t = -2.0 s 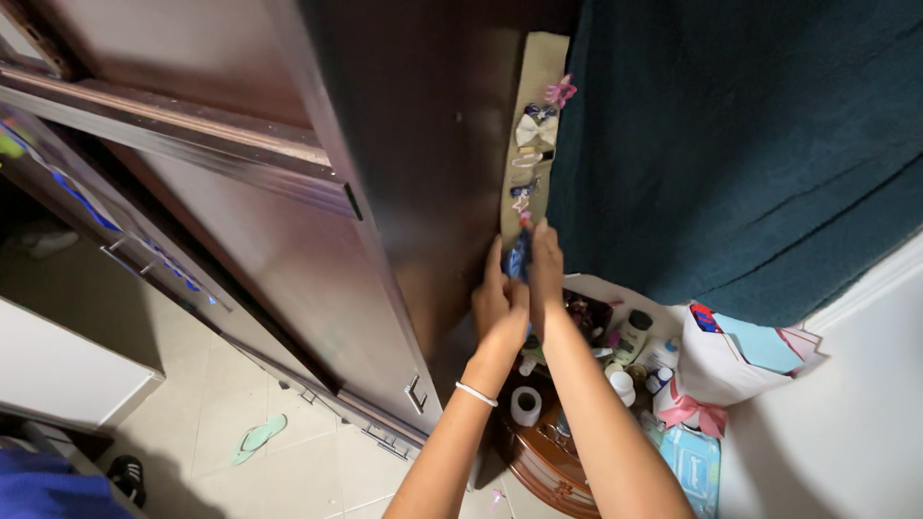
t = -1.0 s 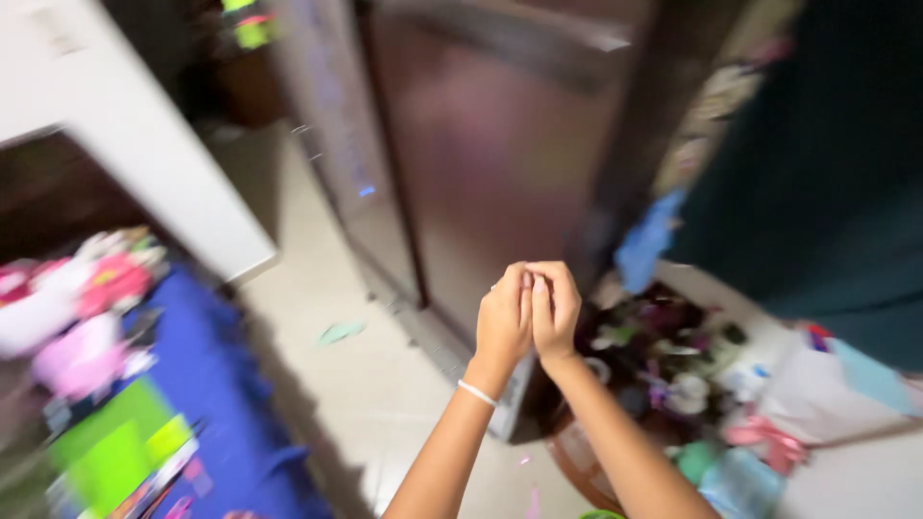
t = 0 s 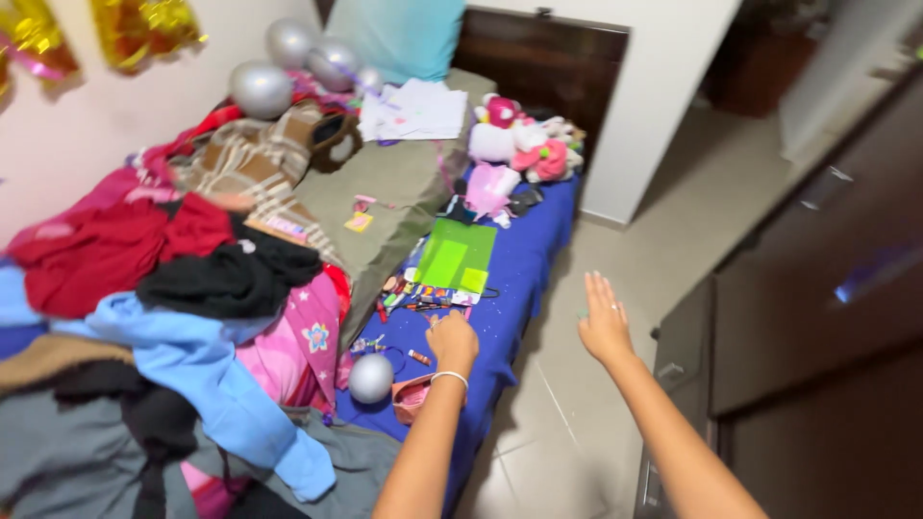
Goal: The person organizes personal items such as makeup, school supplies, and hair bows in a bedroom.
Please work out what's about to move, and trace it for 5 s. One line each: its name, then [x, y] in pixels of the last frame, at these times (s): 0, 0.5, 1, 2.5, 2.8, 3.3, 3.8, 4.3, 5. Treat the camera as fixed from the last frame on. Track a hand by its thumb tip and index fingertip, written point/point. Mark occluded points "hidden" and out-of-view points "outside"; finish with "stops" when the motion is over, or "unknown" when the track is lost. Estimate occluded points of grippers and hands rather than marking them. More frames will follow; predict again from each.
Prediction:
blue and orange juice box: [440, 296] [440, 296] [440, 296] [440, 296] [440, 296] [440, 296] [440, 296] [408, 285] [404, 292]
left hand: [462, 324]/[457, 322] [426, 280]/[418, 281] [405, 234]/[406, 240] [367, 205]/[361, 210] [375, 197]/[359, 202] [398, 230]/[375, 225] [421, 299]/[414, 304] [420, 280]/[410, 289] [431, 291]/[415, 310]
right hand: [586, 322]/[590, 276] [531, 252]/[534, 218] [482, 202]/[473, 176] [406, 192]/[389, 173] [405, 194]/[388, 175] [409, 189]/[393, 176] [439, 272]/[420, 272] [426, 274]/[415, 275] [422, 268]/[407, 279]

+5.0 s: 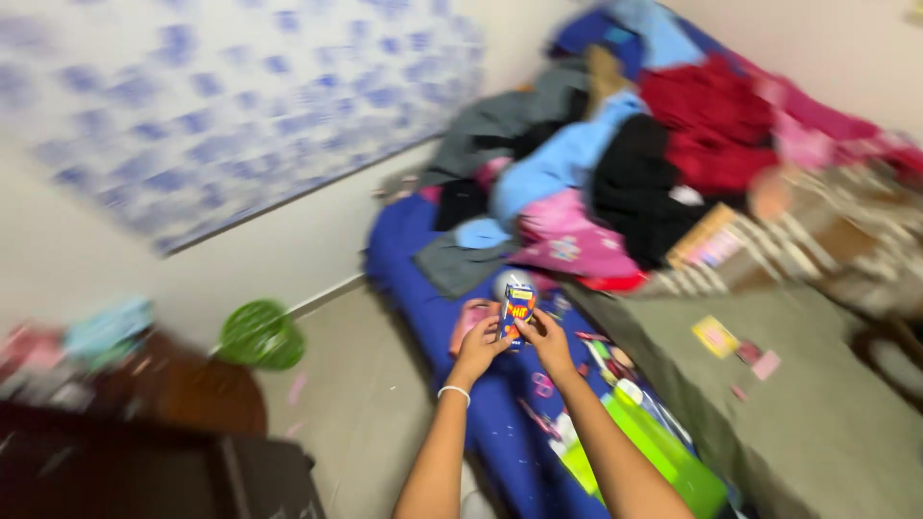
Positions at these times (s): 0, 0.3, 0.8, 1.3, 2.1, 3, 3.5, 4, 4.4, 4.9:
blue and orange juice box: [516, 308] [385, 313] [244, 295] [216, 293] hidden hidden hidden hidden hidden hidden
left hand: [510, 339]/[501, 318] [384, 339]/[377, 329] [234, 310]/[242, 308] [209, 294]/[218, 298] [183, 310]/[164, 293] [294, 283]/[285, 260] [466, 420]/[465, 385] [488, 451]/[487, 420] [497, 451]/[499, 437] [524, 430]/[526, 427]
right hand: [518, 322]/[519, 307] [393, 326]/[394, 309] [251, 315]/[257, 299] [220, 290]/[223, 291] [221, 284]/[215, 272] [328, 269]/[326, 232] [571, 438]/[591, 404] [574, 496]/[597, 457] [558, 460]/[580, 432] [560, 472]/[577, 441]

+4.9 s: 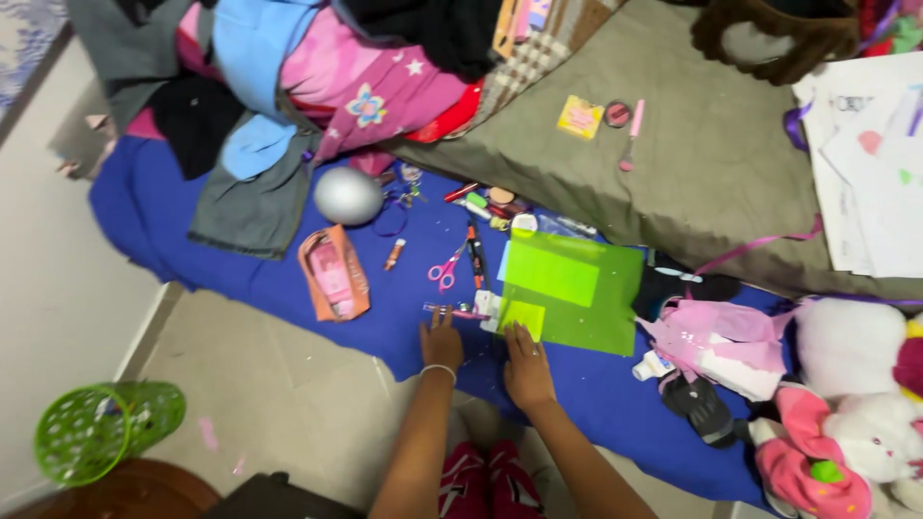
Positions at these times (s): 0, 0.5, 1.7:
pink pen-shaped cosmetic stick: [456, 311] [475, 312] [650, 116]
left hand: [454, 338]/[454, 332] [474, 316]/[476, 308] [660, 138]/[652, 130]
right hand: [509, 364]/[508, 325] [544, 353]/[539, 314] [646, 148]/[639, 140]

